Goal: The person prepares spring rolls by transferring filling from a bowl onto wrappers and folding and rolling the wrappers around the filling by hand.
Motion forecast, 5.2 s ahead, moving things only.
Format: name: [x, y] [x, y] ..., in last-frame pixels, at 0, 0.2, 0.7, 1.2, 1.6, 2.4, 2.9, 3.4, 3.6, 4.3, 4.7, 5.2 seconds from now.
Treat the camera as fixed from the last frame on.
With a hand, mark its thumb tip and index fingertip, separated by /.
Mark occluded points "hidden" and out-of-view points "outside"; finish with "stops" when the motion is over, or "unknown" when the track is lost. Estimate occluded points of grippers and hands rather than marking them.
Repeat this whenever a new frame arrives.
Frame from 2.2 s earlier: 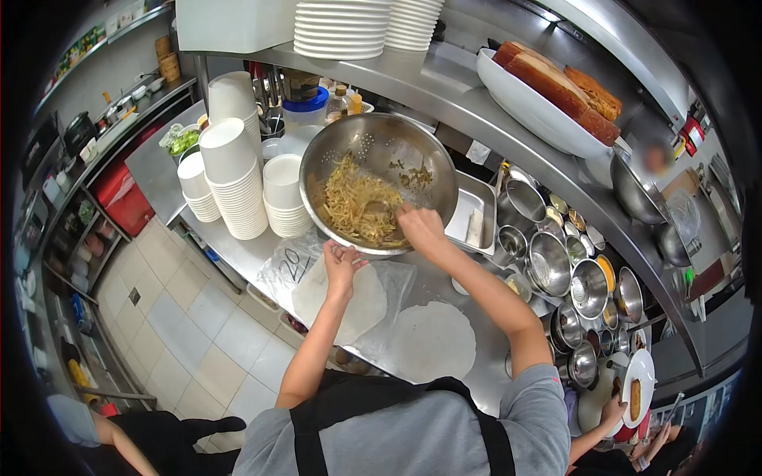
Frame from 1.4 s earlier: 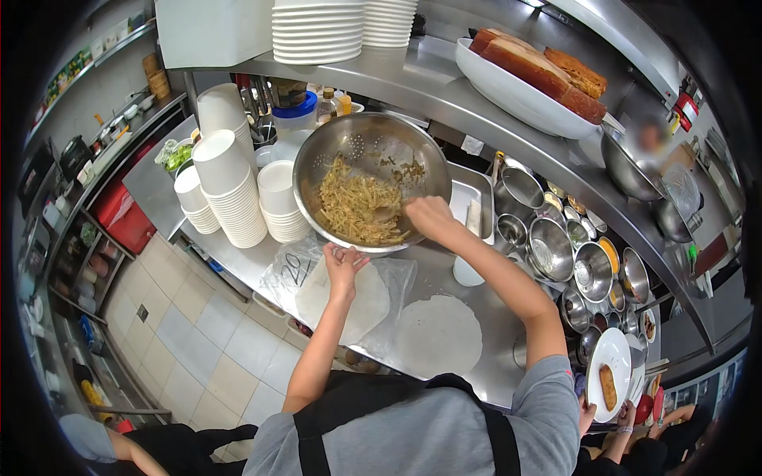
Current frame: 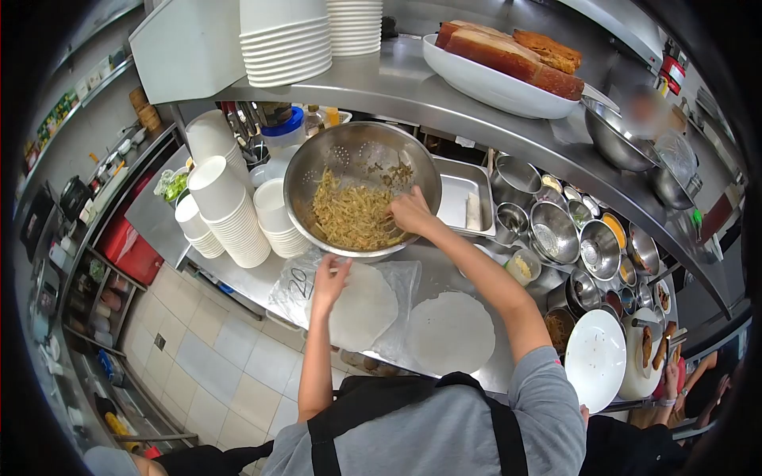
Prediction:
metal spoon: [392, 218] [391, 221] [395, 209] [402, 208] [442, 257] [468, 338] [473, 352] [470, 350] [474, 354] [473, 359] [471, 351] [483, 354]
portion of shredded vegetable filling: hidden hidden hidden hidden [420, 275] [457, 337] stops
left hand: [346, 260]/[339, 257] [336, 239]/[330, 234] [353, 214]/[351, 208] [360, 207]/[360, 200] [413, 272]/[406, 265] [445, 345]/[453, 332] [429, 341]/[433, 336] [437, 335]/[443, 330] [440, 337]/[445, 330] [432, 334]/[435, 333] [440, 333]/[445, 331] [431, 344]/[447, 321]
right hand: [397, 216]/[388, 218] [399, 218]/[389, 221] [408, 206]/[398, 207] [414, 209]/[404, 206] [460, 256]/[448, 254] [481, 332]/[481, 332] [493, 365]/[489, 358] [493, 356]/[492, 357] [487, 364]/[487, 364] [486, 377]/[485, 372] [492, 360]/[489, 356] [507, 363]/[502, 362]

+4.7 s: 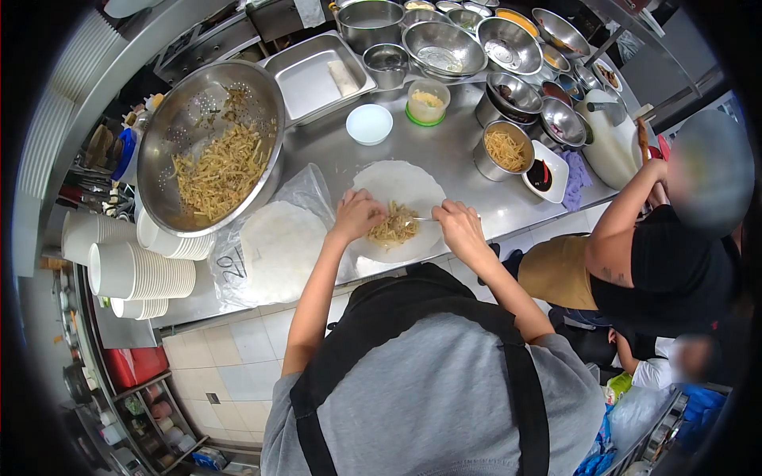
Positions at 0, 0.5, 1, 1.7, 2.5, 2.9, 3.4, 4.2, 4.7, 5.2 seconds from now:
metal spoon: [420, 220] [434, 216] [434, 211] [376, 168] [294, 115] [416, 196] [317, 128] [265, 150] stops
left hand: [377, 220]/[381, 215] [376, 237]/[375, 205] [381, 223]/[386, 208] [242, 189]/[230, 184] [258, 141]/[249, 138] [398, 210]/[399, 199] [360, 222]/[359, 211] [376, 245]/[376, 230] [389, 226]/[382, 209] [387, 227]/[383, 211]
right hand: [447, 220]/[440, 217] [465, 215]/[459, 216] [466, 211]/[461, 211] [250, 135]/[250, 131] [316, 103]/[308, 109] [433, 187]/[430, 187] [360, 128]/[346, 119] [403, 205]/[400, 197] [413, 211]/[411, 205] [403, 215]/[403, 213]

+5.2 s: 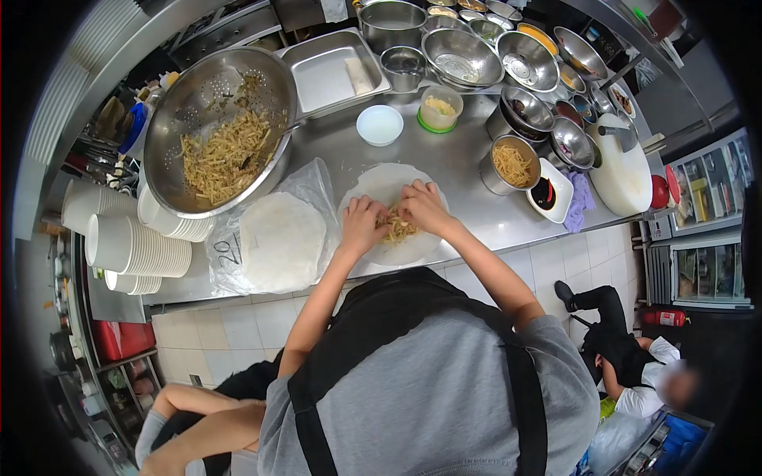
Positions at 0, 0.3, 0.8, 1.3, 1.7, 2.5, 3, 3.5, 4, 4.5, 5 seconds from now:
left hand: [387, 229]/[385, 212] [385, 246]/[378, 212] [383, 235]/[380, 218] [389, 241]/[387, 214] [386, 229]/[388, 218] [381, 240]/[377, 220] [398, 230]/[397, 221] [401, 233]/[394, 212] [382, 243]/[376, 215] stops
right hand: [404, 218]/[404, 216] [409, 231]/[394, 204] [406, 230]/[400, 209] [417, 230]/[406, 206] [412, 229]/[406, 215] [403, 235]/[391, 213] [415, 226]/[413, 219] [418, 224]/[414, 205] [425, 229]/[415, 203] [407, 239]/[396, 209] [424, 229]/[414, 207]

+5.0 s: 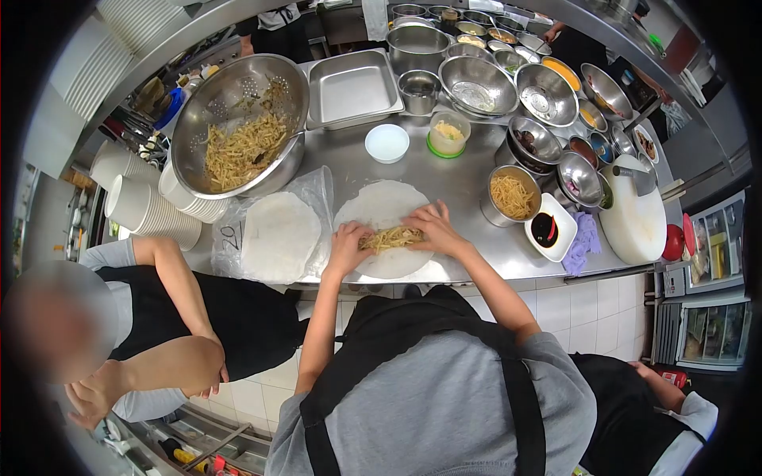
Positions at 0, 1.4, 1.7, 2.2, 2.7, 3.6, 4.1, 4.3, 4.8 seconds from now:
round white spring roll wrapper: [387, 228] [387, 228] [387, 228] [385, 229] [386, 227] [387, 217] [387, 213] [394, 212] [386, 215]
left hand: [372, 252]/[372, 232] [377, 250]/[374, 241] [370, 242]/[371, 238] [379, 273]/[380, 265] [383, 263]/[378, 251] [372, 229]/[366, 224] [373, 223]/[367, 216] [371, 222]/[367, 218] [378, 237]/[377, 216]
right hand: [412, 247]/[405, 225] [423, 235]/[422, 234] [411, 232]/[408, 231] [414, 232]/[409, 222] [409, 251]/[402, 243] [407, 222]/[408, 216] [393, 238]/[383, 224] stops

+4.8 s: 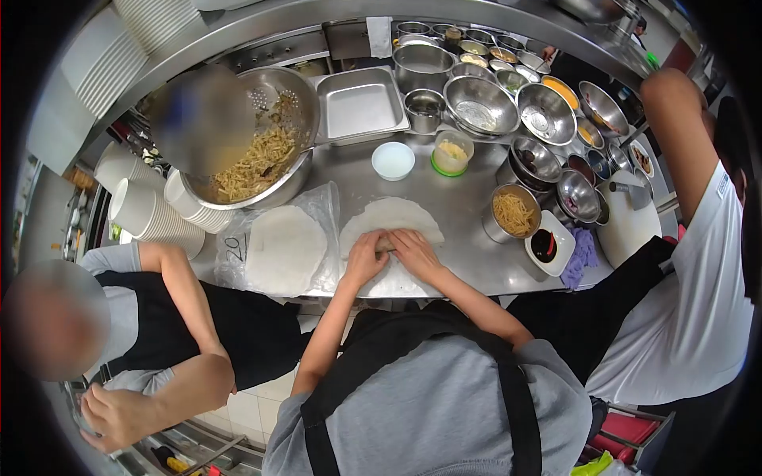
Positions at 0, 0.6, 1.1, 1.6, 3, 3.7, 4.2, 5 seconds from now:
left hand: [384, 252]/[384, 232] [384, 260]/[388, 241] [385, 259]/[387, 242] [384, 252]/[385, 244] [396, 248]/[415, 236] [358, 255]/[361, 239] [354, 247]/[355, 231] [370, 248]/[370, 233]
right hand: [396, 255]/[390, 236] [396, 257]/[396, 242] [401, 258]/[402, 245] [405, 247]/[406, 240] [424, 231]/[420, 226] [414, 248]/[412, 237] [414, 250]/[409, 239] [413, 243]/[408, 234]

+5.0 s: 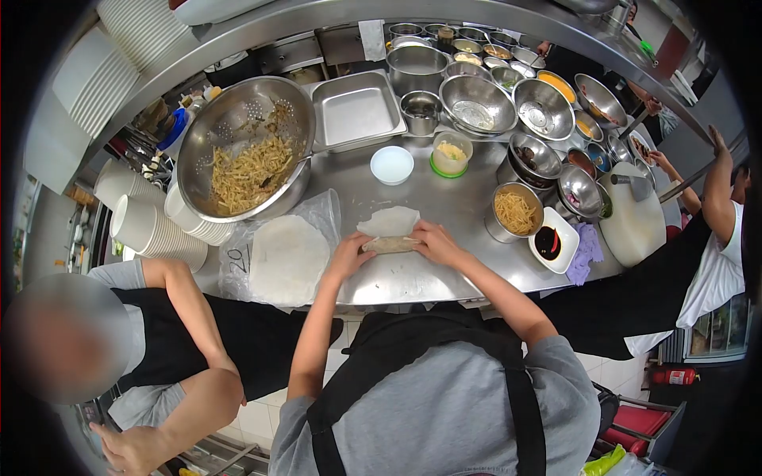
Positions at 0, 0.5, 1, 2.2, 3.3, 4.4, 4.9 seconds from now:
left hand: [373, 254]/[372, 239] [372, 238]/[372, 229] [381, 250]/[393, 231] [381, 251]/[393, 231] [381, 250]/[393, 230] [383, 249]/[393, 230] [381, 246]/[385, 228]
right hand: [416, 247]/[410, 238] [413, 229]/[412, 225] [419, 226]/[419, 228] [398, 228]/[382, 227] [404, 231]/[391, 222] [410, 228]/[397, 219] unknown

